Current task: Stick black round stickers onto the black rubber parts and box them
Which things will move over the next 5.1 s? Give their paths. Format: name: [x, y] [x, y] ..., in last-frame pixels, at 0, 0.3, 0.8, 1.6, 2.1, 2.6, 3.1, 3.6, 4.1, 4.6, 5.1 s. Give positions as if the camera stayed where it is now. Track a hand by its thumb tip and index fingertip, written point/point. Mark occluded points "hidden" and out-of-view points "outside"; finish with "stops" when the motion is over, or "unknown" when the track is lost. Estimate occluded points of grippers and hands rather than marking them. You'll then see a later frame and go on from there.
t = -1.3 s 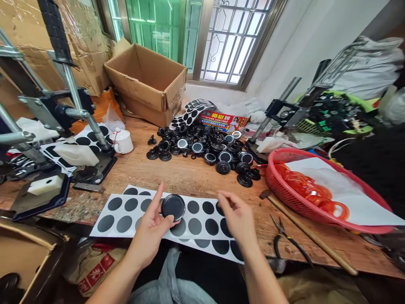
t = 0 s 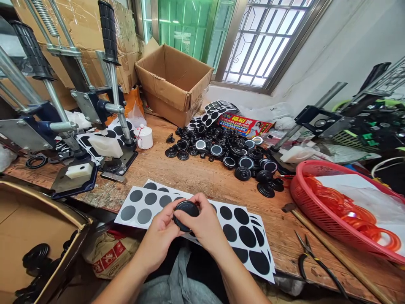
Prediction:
black round rubber part: [185, 215] [181, 212] [115, 226] [34, 255] [38, 255] stops
black round rubber part: hidden hidden hidden hidden [164, 171] [162, 195] [165, 195] [165, 194] [165, 193] [173, 203] [172, 204]
white sheet of black round stickers: [189, 223] [189, 223] [189, 223] [189, 223] [177, 213] [188, 218] stops
black round sticker: hidden hidden hidden hidden hidden hidden hidden hidden [191, 201] [173, 203] [172, 204]
left hand: [183, 227]/[187, 198] [173, 226]/[180, 196] [82, 243]/[94, 214] [50, 250]/[57, 244] [146, 193]/[145, 180] [164, 191]/[164, 190] [166, 191]/[165, 190] [165, 191]/[166, 189] [165, 191]/[165, 188] [168, 212]/[172, 191] [169, 213]/[171, 191]
right hand: [179, 211]/[189, 207] [176, 224]/[179, 203] [100, 218]/[93, 218] [128, 183]/[123, 181] [166, 166]/[165, 166] [192, 198]/[187, 199] [186, 197]/[184, 196] [185, 199]/[182, 197] [197, 194]/[198, 198] [183, 194]/[180, 197] [181, 195]/[181, 198]

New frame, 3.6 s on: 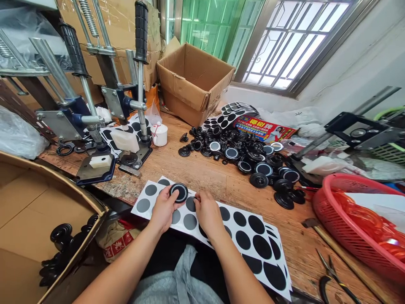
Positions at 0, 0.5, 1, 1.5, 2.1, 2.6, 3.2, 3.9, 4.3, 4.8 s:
black round rubber part: [179, 193] [179, 192] [188, 203] [188, 204] [189, 203] [188, 203] [187, 202] [185, 208] [140, 212] [63, 239]
black round sticker: hidden [206, 202] [190, 203] [189, 204] [189, 203] [188, 203] [187, 202] [185, 208] [140, 212] hidden
left hand: [179, 189]/[179, 188] [180, 190]/[179, 186] [184, 211]/[187, 190] [185, 212]/[187, 191] [185, 209]/[188, 190] [187, 206]/[188, 190] [184, 206]/[186, 190] [181, 204]/[185, 194] [133, 215]/[143, 202] [66, 240]/[74, 230]
right hand: [197, 200]/[194, 198] [214, 197]/[214, 201] [200, 195]/[196, 198] [198, 196]/[197, 199] [198, 194]/[198, 198] [198, 194]/[198, 196] [203, 194]/[196, 197] [192, 199]/[192, 202] [132, 212]/[145, 210] [68, 238]/[54, 237]

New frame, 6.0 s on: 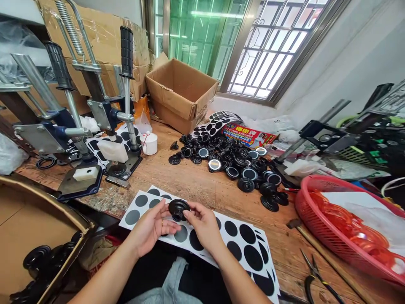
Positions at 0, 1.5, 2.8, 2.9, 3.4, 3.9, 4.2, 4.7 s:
black round rubber part: [179, 209] [183, 210] [194, 224] [193, 224] [192, 223] [192, 223] [191, 223] [188, 219]
left hand: [167, 199]/[177, 206] [187, 208]/[184, 203] [189, 231]/[192, 205] [189, 232]/[192, 206] [190, 228]/[192, 205] [189, 226]/[193, 205] [189, 225]/[192, 204] [184, 222]/[188, 202]
right hand: [184, 211]/[182, 205] [206, 235]/[198, 233] [206, 216]/[202, 219] [205, 216]/[202, 219] [204, 215]/[203, 219] [203, 214]/[202, 219] [203, 215]/[202, 218] [203, 227]/[203, 209]

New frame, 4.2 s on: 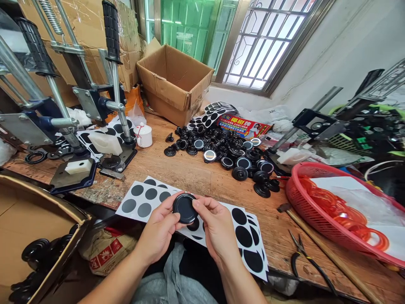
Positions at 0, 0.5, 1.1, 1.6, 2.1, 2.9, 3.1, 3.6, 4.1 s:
black round rubber part: [185, 209] [181, 206] [173, 206] [170, 207] [173, 209] [173, 216] [174, 220] [173, 209] [174, 213]
black round sticker: [185, 208] [181, 205] [173, 205] [170, 207] [173, 209] [173, 217] [174, 221] [173, 208] [174, 213]
left hand: [182, 211]/[185, 191] [178, 208]/[181, 190] [168, 204]/[172, 191] [166, 208]/[168, 193] [170, 210]/[171, 195] [171, 207]/[175, 198] [168, 208]/[176, 201] [174, 219]/[173, 194] [171, 210]/[176, 198]
right hand: [195, 200]/[195, 203] [196, 212]/[196, 196] [182, 204]/[181, 195] [180, 204]/[178, 196] [182, 201]/[179, 196] [176, 202]/[182, 209] [169, 210]/[181, 211] [174, 222]/[179, 202] [182, 201]/[183, 209]

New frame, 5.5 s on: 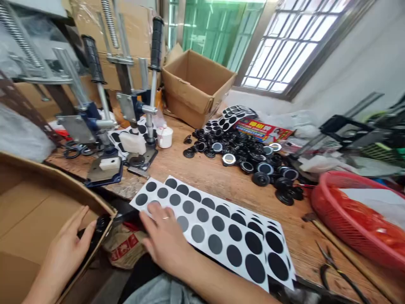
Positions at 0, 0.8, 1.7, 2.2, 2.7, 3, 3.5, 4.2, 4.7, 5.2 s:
black round rubber part: hidden hidden [234, 206] [241, 214] [243, 209] [242, 209] [252, 213] [246, 219] stops
black round rubber part: [261, 179] [267, 180] [254, 196] [258, 203] stops
white sheet of black round stickers: [195, 221] [201, 203] [199, 199] stops
black round sticker: hidden hidden hidden hidden hidden hidden [282, 220] [248, 219] stops
left hand: [101, 222]/[97, 207] [170, 197]/[186, 191] [242, 210]/[236, 199] [247, 215]/[243, 203] [248, 211]/[242, 203] [248, 211]/[242, 204] [255, 219]/[248, 200] [244, 229]/[242, 203] [244, 222]/[241, 201] [245, 220]/[239, 200]
right hand: [142, 247]/[138, 217] [261, 183]/[258, 175] [267, 195]/[258, 192] [265, 218]/[256, 215] [256, 222]/[253, 223] [259, 232]/[250, 225] [308, 226]/[301, 228] [261, 213]/[255, 216] stops

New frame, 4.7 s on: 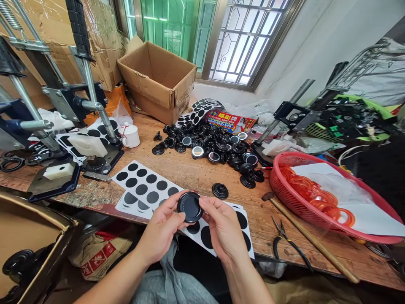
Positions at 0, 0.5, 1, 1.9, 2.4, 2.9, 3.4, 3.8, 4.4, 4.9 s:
black round rubber part: [190, 207] [189, 207] [188, 207] [185, 209] [184, 207] [185, 209] [182, 215] [179, 221] [174, 215] [156, 211]
black round sticker: [190, 206] [190, 206] [189, 207] [185, 208] [184, 206] [185, 209] [182, 215] [179, 222] [174, 215] [156, 210]
left hand: [187, 211]/[189, 191] [187, 209]/[189, 191] [185, 205]/[188, 192] [184, 207]/[186, 192] [187, 213]/[185, 191] [181, 205]/[185, 192] [178, 204]/[183, 196] [178, 206]/[183, 198] [160, 197]/[177, 198] [149, 202]/[159, 194]
right hand: [201, 198]/[200, 202] [201, 199]/[201, 204] [200, 200]/[200, 205] [198, 202]/[195, 204] [204, 207]/[197, 204] [193, 209]/[192, 197] [189, 200]/[191, 207] [182, 201]/[190, 212] [166, 225]/[176, 206] [154, 220]/[159, 200]

